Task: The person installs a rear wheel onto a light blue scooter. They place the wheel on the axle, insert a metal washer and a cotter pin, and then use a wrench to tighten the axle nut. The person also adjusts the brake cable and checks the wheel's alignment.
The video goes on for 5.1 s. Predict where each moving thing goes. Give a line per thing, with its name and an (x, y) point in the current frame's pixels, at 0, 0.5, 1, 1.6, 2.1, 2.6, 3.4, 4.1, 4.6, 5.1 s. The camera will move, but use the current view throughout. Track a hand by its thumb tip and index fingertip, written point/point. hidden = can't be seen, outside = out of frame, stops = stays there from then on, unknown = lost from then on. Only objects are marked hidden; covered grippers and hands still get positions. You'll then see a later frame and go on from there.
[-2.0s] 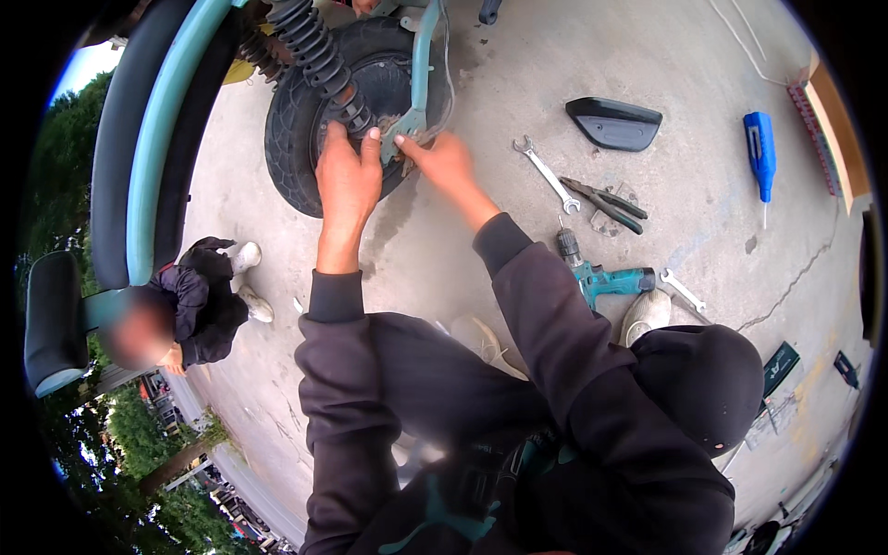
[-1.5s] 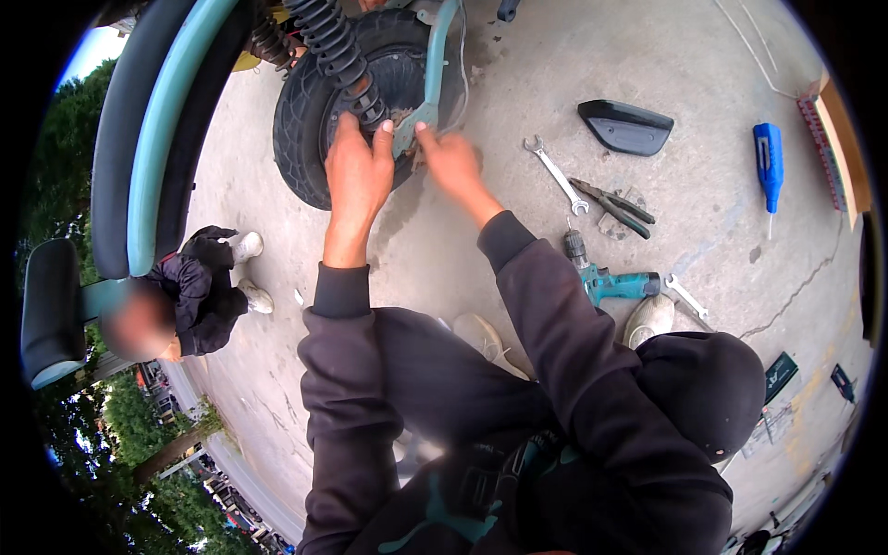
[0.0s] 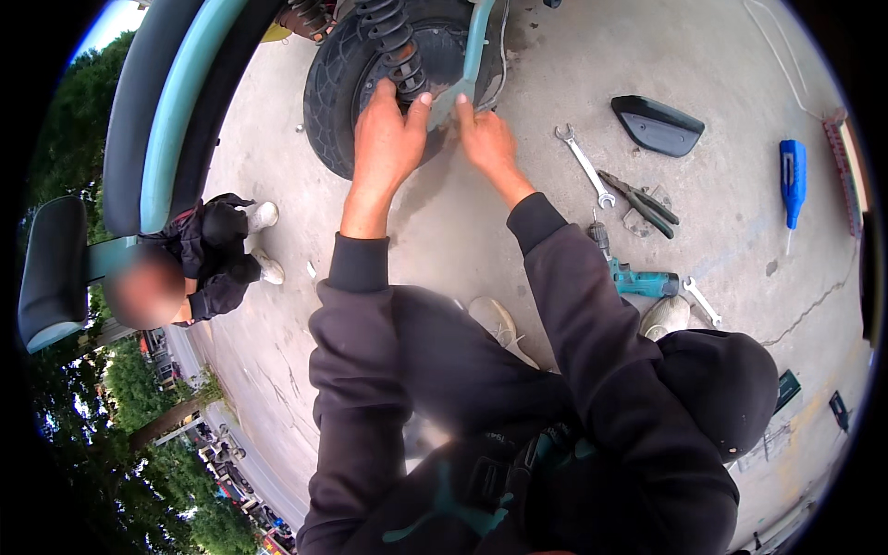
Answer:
scooter rear wheel with black tire: (393, 80) (393, 92) (396, 91) (408, 80) (404, 88) (415, 75) (402, 83) (398, 84) (393, 101) (406, 92)
left hand: (421, 95)/(399, 92) (285, 149)/(289, 151) (354, 133)/(320, 113) (301, 128)/(325, 125) (282, 137)/(295, 132) (298, 117)/(340, 111) (313, 114)/(339, 119) (303, 122)/(323, 138) (315, 109)/(332, 128) (317, 112)/(333, 129)
right hand: (450, 104)/(468, 132) (451, 113)/(476, 130) (457, 107)/(472, 121) (478, 93)/(490, 120) (475, 89)/(486, 124) (475, 97)/(488, 127) (482, 90)/(492, 122) (470, 101)/(485, 131) (475, 89)/(480, 123) (468, 95)/(477, 128)

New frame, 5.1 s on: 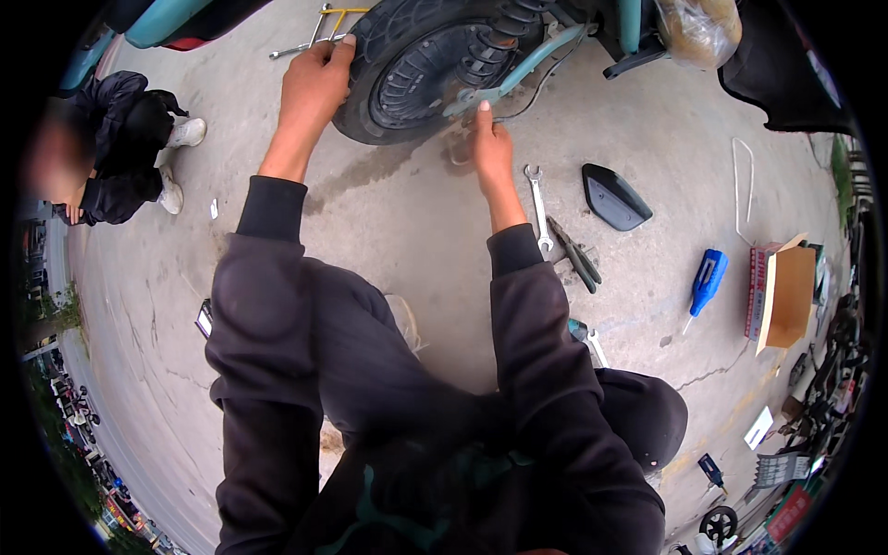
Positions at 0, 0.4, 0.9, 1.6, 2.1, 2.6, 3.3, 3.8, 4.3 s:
left hand: (350, 39)/(346, 65) (350, 37)/(344, 64) (351, 32)/(344, 61) (347, 35)/(341, 63) (346, 36)/(339, 67) (466, 74)/(441, 53) (459, 76)/(440, 59) (465, 76)/(446, 57) (469, 76)/(447, 58)
right hand: (479, 102)/(466, 134) (487, 100)/(465, 129) (480, 99)/(462, 131) (475, 101)/(454, 132) (470, 100)/(455, 127) (468, 101)/(455, 131) stops

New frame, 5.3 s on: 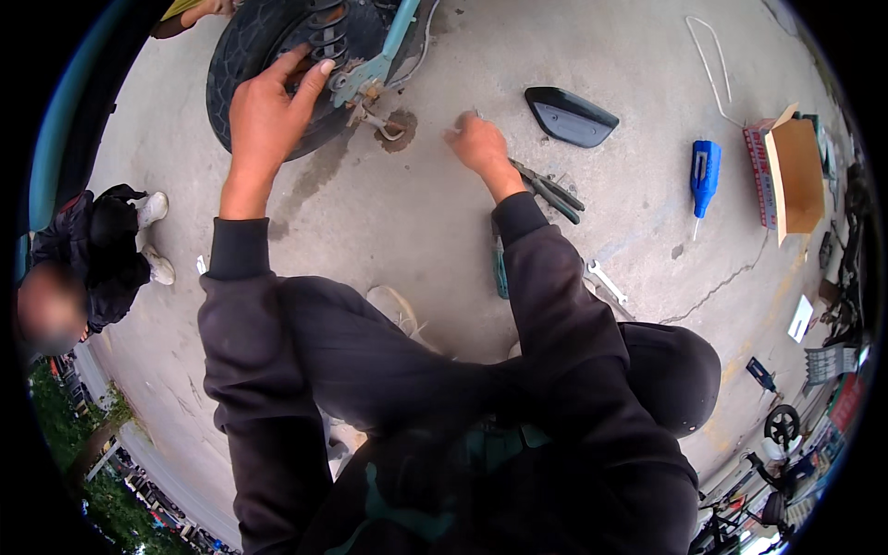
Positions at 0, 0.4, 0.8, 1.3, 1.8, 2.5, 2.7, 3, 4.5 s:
large silver open-end wrench: (495, 148) (495, 147) (495, 115) (399, 63) (407, 36) (431, 54) (436, 60) (455, 42) hidden
scooter rear wheel with black tire: (297, 72) (305, 64) (314, 54) (322, 53) (319, 55) (313, 63) (319, 54) (306, 49) (295, 71)
left hand: (331, 55)/(316, 46) (268, 70)/(207, 62) (282, 80)/(233, 72) (285, 75)/(237, 68) (287, 63)/(228, 59) (279, 68)/(227, 63) (283, 67)/(229, 63) (279, 47)/(214, 41) (335, 2)/outside
right hand: (449, 128)/(461, 132) (503, 149)/(507, 140) (508, 123)/(517, 122) (433, 44)/(440, 47) (438, 14)/(445, 21) (448, 52)/(467, 37) (449, 60)/(468, 48) (487, 29)/(502, 24) (381, 83)/(380, 86)

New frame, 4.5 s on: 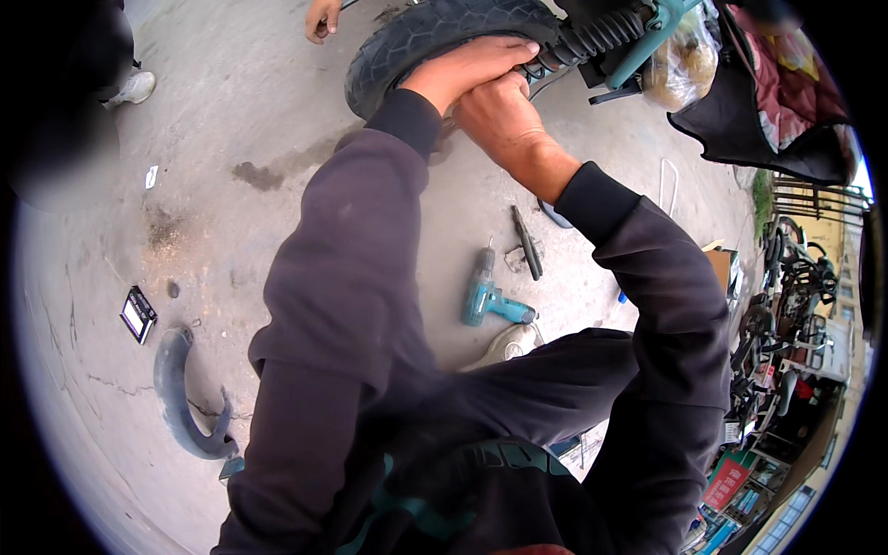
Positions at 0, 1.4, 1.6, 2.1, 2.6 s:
large silver open-end wrench: hidden (515, 120) (549, 128) hidden hidden
scooter rear wheel with black tire: (444, 55) (473, 48) (468, 51) (458, 58) (466, 54)
left hand: (538, 47)/(534, 48) (553, 73)/(521, 50) (563, 65)/(531, 58) (554, 47)/(540, 52) (542, 45)/(539, 52)
right hand: (494, 112)/(494, 115) (528, 135)/(540, 137) (563, 145)/(572, 149) (534, 116)/(535, 121) (514, 116)/(519, 124)

